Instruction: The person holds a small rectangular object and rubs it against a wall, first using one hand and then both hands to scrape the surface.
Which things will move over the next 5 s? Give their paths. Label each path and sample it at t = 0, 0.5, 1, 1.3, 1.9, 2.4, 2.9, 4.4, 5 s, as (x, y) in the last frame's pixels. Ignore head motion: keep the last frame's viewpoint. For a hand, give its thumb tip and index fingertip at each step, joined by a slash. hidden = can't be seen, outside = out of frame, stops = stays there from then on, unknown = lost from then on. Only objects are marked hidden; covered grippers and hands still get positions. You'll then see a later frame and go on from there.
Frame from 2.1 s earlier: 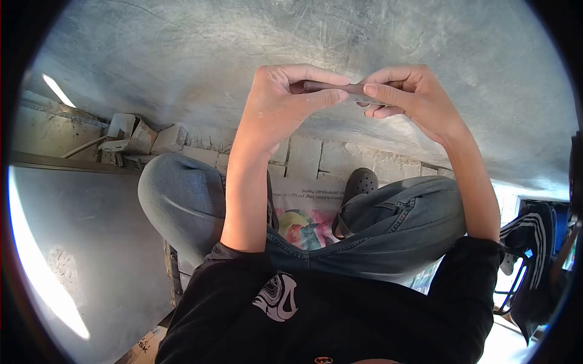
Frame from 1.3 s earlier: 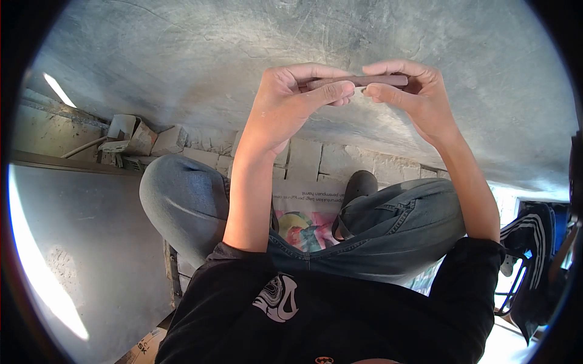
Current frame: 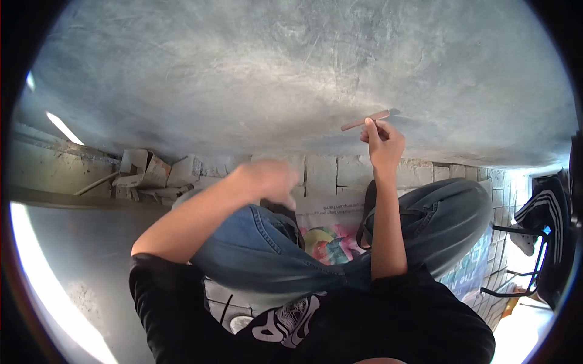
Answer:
folded brown sandpaper strip: (365, 120) (367, 100) (350, 113) (364, 99) (346, 108) (361, 92) (352, 103) (352, 99) (343, 118)
left hand: (291, 206)/(282, 191) (308, 201)/(300, 188) (310, 203)/(306, 188) (312, 203)/(307, 186) (320, 203)/(318, 185) (315, 209)/(316, 191) (310, 200)/(306, 185) (311, 198)/(309, 181) (312, 196)/(308, 178)
right hand: (369, 121)/(367, 125) (365, 102)/(366, 111) (353, 110)/(356, 118) (367, 101)/(368, 108) (343, 110)/(347, 117) (362, 96)/(363, 104) (352, 102)/(355, 112) (349, 104)/(353, 111) (343, 119)/(346, 124)

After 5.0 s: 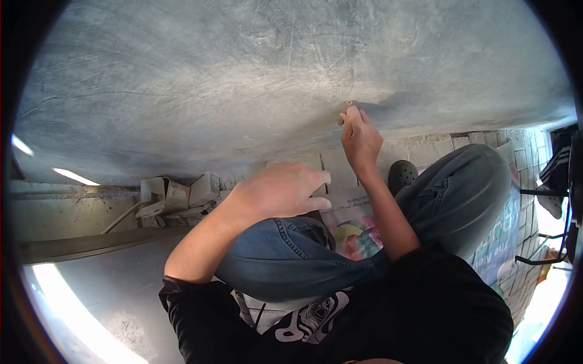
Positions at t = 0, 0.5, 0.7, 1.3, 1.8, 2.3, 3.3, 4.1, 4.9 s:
folded brown sandpaper strip: (346, 112) (348, 102) (351, 101) (345, 91) (345, 103) (353, 94) (340, 102) (346, 75) (347, 76)
left hand: (326, 206)/(320, 186) (327, 208)/(323, 187) (322, 208)/(317, 187) (327, 208)/(323, 189) (324, 212)/(321, 190) (342, 132)/(333, 136) (320, 108)/(320, 113) (323, 220)/(302, 207) (315, 245)/(298, 230)
right hand: (346, 113)/(350, 117) (346, 105)/(352, 114) (352, 100)/(355, 108) (347, 97)/(351, 107) (346, 104)/(351, 114) (360, 92)/(358, 106) (338, 105)/(325, 111) (335, 83)/(332, 96) (335, 80)/(328, 93)

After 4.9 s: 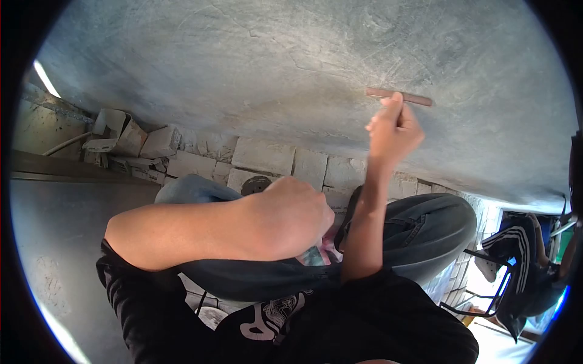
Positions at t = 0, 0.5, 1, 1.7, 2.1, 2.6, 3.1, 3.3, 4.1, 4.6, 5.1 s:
folded brown sandpaper strip: (399, 96) (351, 93) (370, 95) (355, 81) (372, 92) (362, 89) (361, 83) (387, 102) (355, 84) (369, 90) (378, 98)
left hand: (316, 244)/(299, 223) (337, 262)/(322, 236) (329, 257)/(315, 231) (328, 261)/(309, 239) (325, 262)/(310, 239) (325, 260)/(313, 236) (324, 254)/(311, 230) (309, 241)/(297, 218) (313, 241)/(299, 218) stops
right hand: (387, 94)/(373, 101) (356, 94)/(349, 105) (374, 91)/(356, 98) (359, 76)/(336, 81) (378, 90)/(359, 96) (363, 86)/(343, 92) (365, 83)/(345, 89) (389, 102)/(372, 105) (356, 82)/(338, 88) (371, 88)/(352, 94) (382, 97)/(363, 101)

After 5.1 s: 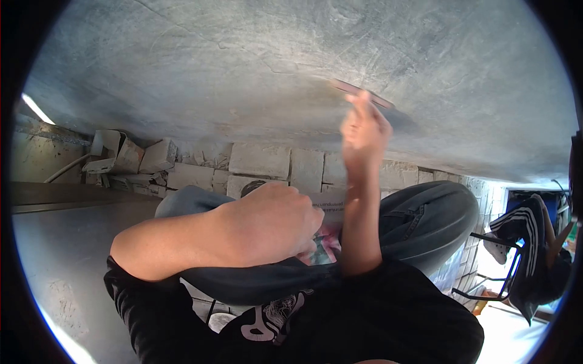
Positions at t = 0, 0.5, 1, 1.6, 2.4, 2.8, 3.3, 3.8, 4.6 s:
folded brown sandpaper strip: (363, 94) (380, 101) (376, 101) (329, 85) (379, 105) (375, 104) (377, 104) (385, 105) (356, 89)
left hand: (308, 250)/(295, 227) (302, 251)/(291, 228) (307, 258)/(283, 239) (325, 260)/(298, 243) (307, 254)/(279, 240) (301, 246)/(274, 231) (301, 245)/(274, 233) (301, 248)/(271, 235) (312, 236)/(279, 222)
right hand: (366, 92)/(347, 99) (377, 95)/(358, 100) (377, 99)/(359, 103) (328, 80)/(310, 92) (378, 101)/(360, 104) (370, 96)/(351, 103) (386, 101)/(367, 104) (391, 104)/(372, 108) (356, 88)/(339, 93)

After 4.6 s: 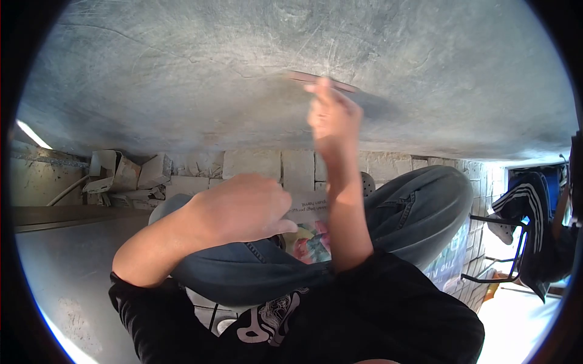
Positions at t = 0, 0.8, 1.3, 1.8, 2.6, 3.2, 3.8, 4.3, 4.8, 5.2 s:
folded brown sandpaper strip: (323, 82) (274, 76) (277, 75) (279, 75) (323, 79) (273, 75) (314, 77) (308, 77) (313, 79) (277, 79)
left hand: (292, 229)/(260, 218) (316, 228)/(278, 217) (309, 229)/(273, 219) (311, 220)/(278, 212) (305, 221)/(271, 213) (311, 220)/(279, 209) (298, 216)/(267, 207) (295, 212)/(265, 202) (298, 215)/(265, 206) (309, 217)/(276, 207)
right hand: (323, 80)/(309, 88) (271, 72)/(259, 86) (276, 69)/(261, 82) (281, 71)/(264, 83) (322, 77)/(305, 88) (271, 70)/(256, 84) (312, 74)/(295, 86) (309, 74)/(291, 85) (311, 75)/(295, 87) (276, 72)/(262, 85)

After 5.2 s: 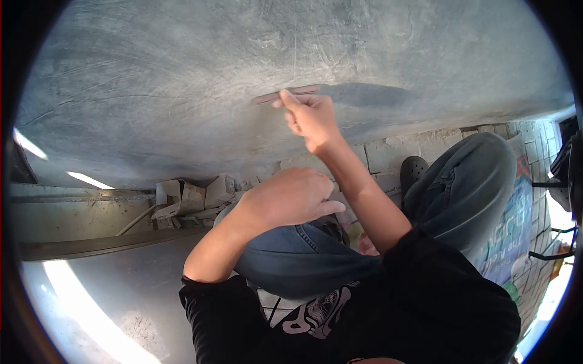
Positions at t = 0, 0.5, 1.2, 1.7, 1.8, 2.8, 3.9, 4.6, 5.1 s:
folded brown sandpaper strip: (287, 94) (287, 91) (358, 85) (359, 85) (351, 85) (382, 86) (361, 87) (338, 142) (295, 131)
left hand: (339, 210)/(309, 205) (333, 209)/(310, 202) (324, 209)/(295, 205) (329, 212)/(299, 208) (336, 215)/(307, 210) (326, 202)/(294, 199) (330, 182)/(301, 181) unknown
right hand: (283, 89)/(276, 102) (283, 88)/(277, 104) (347, 82)/(338, 95) (358, 82)/(345, 93) (347, 84)/(336, 94) (386, 86)/(375, 95) (360, 87)/(352, 99) (336, 141)/(341, 151) (297, 147)/(315, 151)

